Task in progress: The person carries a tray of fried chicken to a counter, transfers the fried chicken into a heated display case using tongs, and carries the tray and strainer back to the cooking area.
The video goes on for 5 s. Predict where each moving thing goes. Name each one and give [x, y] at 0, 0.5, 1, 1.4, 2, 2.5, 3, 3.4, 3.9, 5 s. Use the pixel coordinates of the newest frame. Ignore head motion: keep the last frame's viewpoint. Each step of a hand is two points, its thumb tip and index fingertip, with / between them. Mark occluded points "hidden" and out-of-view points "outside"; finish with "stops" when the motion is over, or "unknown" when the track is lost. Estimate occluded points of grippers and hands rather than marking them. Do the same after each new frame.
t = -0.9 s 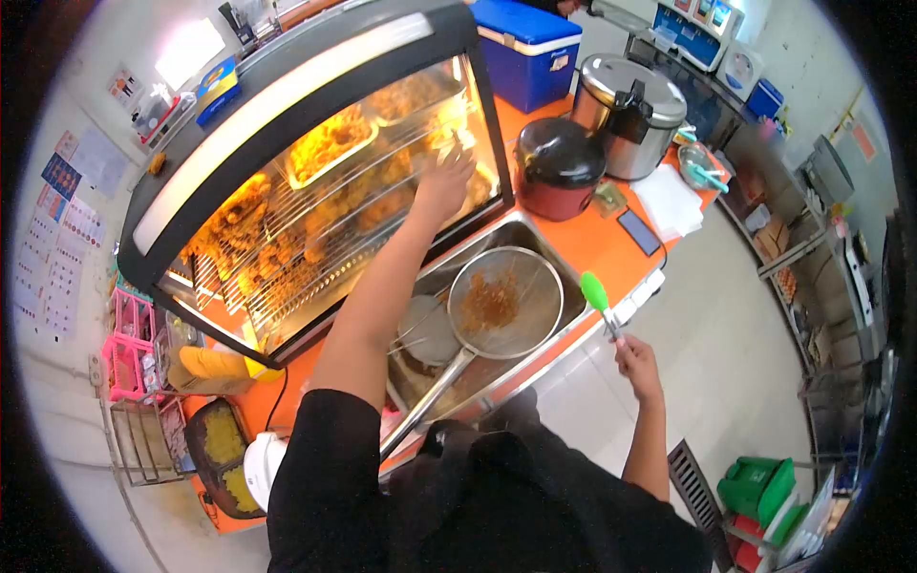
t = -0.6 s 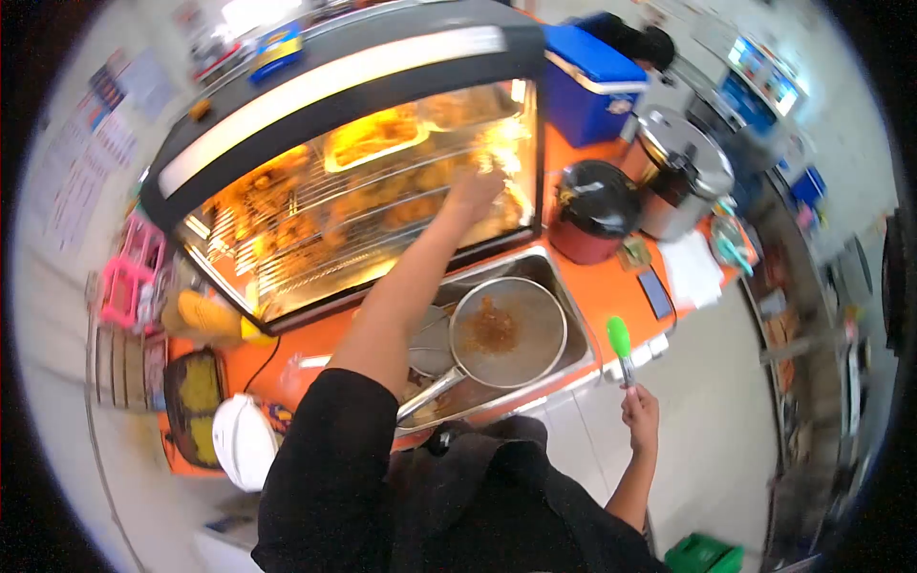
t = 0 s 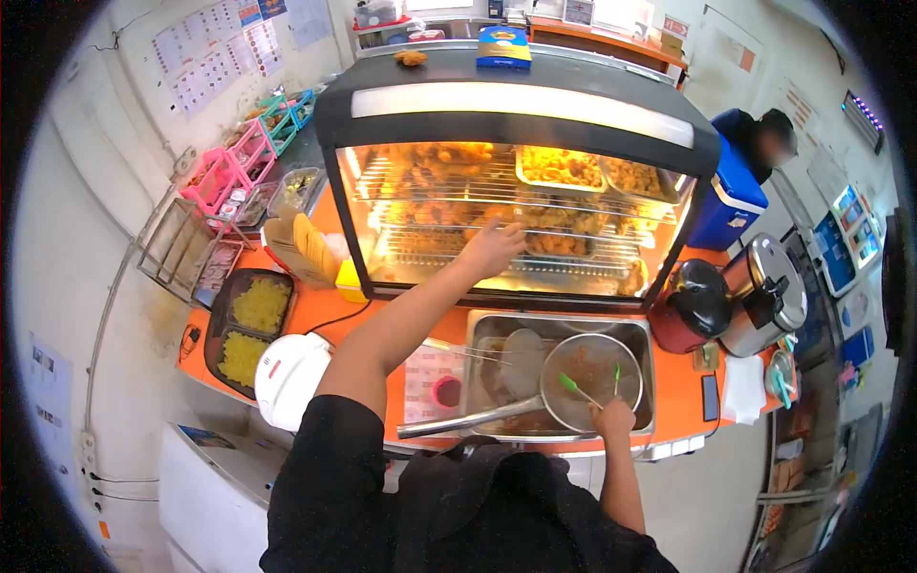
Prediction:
green-tipped tongs: [593, 390] [593, 393] [511, 224] [394, 61] [475, 41] [529, 52] [653, 395] [677, 406] [663, 367] hidden
deep steel tray: [559, 375] [559, 375] [559, 375] [559, 375] [559, 375] [559, 375] [559, 375] [559, 375] [557, 369] [707, 571]
large long-handled mesh strainer: [590, 381] [590, 381] [590, 381] [590, 381] [590, 381] [590, 381] [590, 381] [590, 381] [589, 380] outside
small mesh skimmer: [521, 362] [521, 362] [521, 362] [521, 362] [521, 362] [521, 362] [521, 362] [521, 362] [523, 363] [712, 571]
single fried chicken piece: [411, 57] [411, 57] [411, 57] [395, 58] [435, 47] [481, 48] hidden hidden hidden hidden
left hand: [511, 256]/[520, 242] [425, 75]/[425, 70] [393, 355]/[395, 354] [346, 414]/[347, 411] [356, 426]/[359, 425] [396, 449]/[399, 450] [439, 489]/[437, 494] [499, 465]/[492, 469] [471, 359]/[462, 368] [736, 534]/[725, 527]
right hand: [591, 407]/[614, 406] [589, 413]/[601, 422] [521, 266]/[542, 255] [411, 69]/[423, 67] [488, 44]/[500, 64] [544, 81]/[556, 85] [663, 419]/[670, 410] [682, 430]/[681, 427] [661, 386]/[659, 387] unknown

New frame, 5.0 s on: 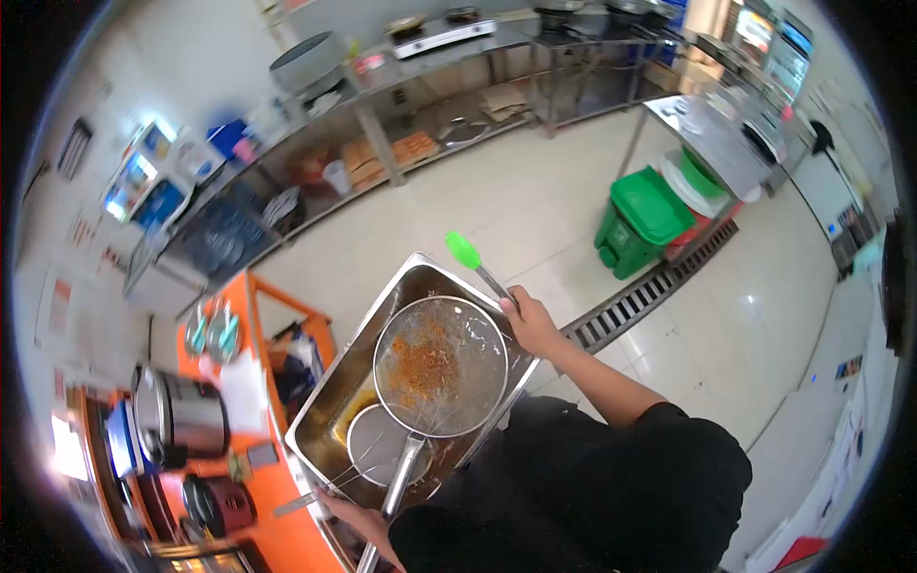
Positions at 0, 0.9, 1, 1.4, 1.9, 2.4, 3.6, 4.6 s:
green-tipped tongs: [479, 268] [666, 112] [672, 110] [686, 77] [700, 58] [699, 49] [620, 10] [629, 33]
deep steel tray: [413, 390] [578, 104] [588, 97] [617, 59] [648, 41] [652, 37] [627, 23] [622, 12]
large long-handled mesh strainer: [440, 367] [601, 114] [609, 105] [632, 63] [657, 41] [664, 40] [625, 21] [617, 7]
small mesh skimmer: [384, 444] [545, 87] [558, 82] [594, 51] [631, 36] [636, 33] [631, 26] [625, 18]
left hand: [311, 487]/[323, 476] [511, 66]/[511, 79] [527, 60]/[527, 73] [572, 29]/[576, 39] [617, 20]/[617, 28] [615, 20]/[616, 27] [632, 32]/[628, 39] [640, 33]/[640, 36]
right hand: [504, 300]/[507, 295] [653, 121]/[653, 130] [658, 118]/[658, 127] [674, 81]/[674, 90] [688, 59]/[688, 66] [694, 52]/[694, 57] [630, 14]/[629, 14] [634, 41]/[634, 41]

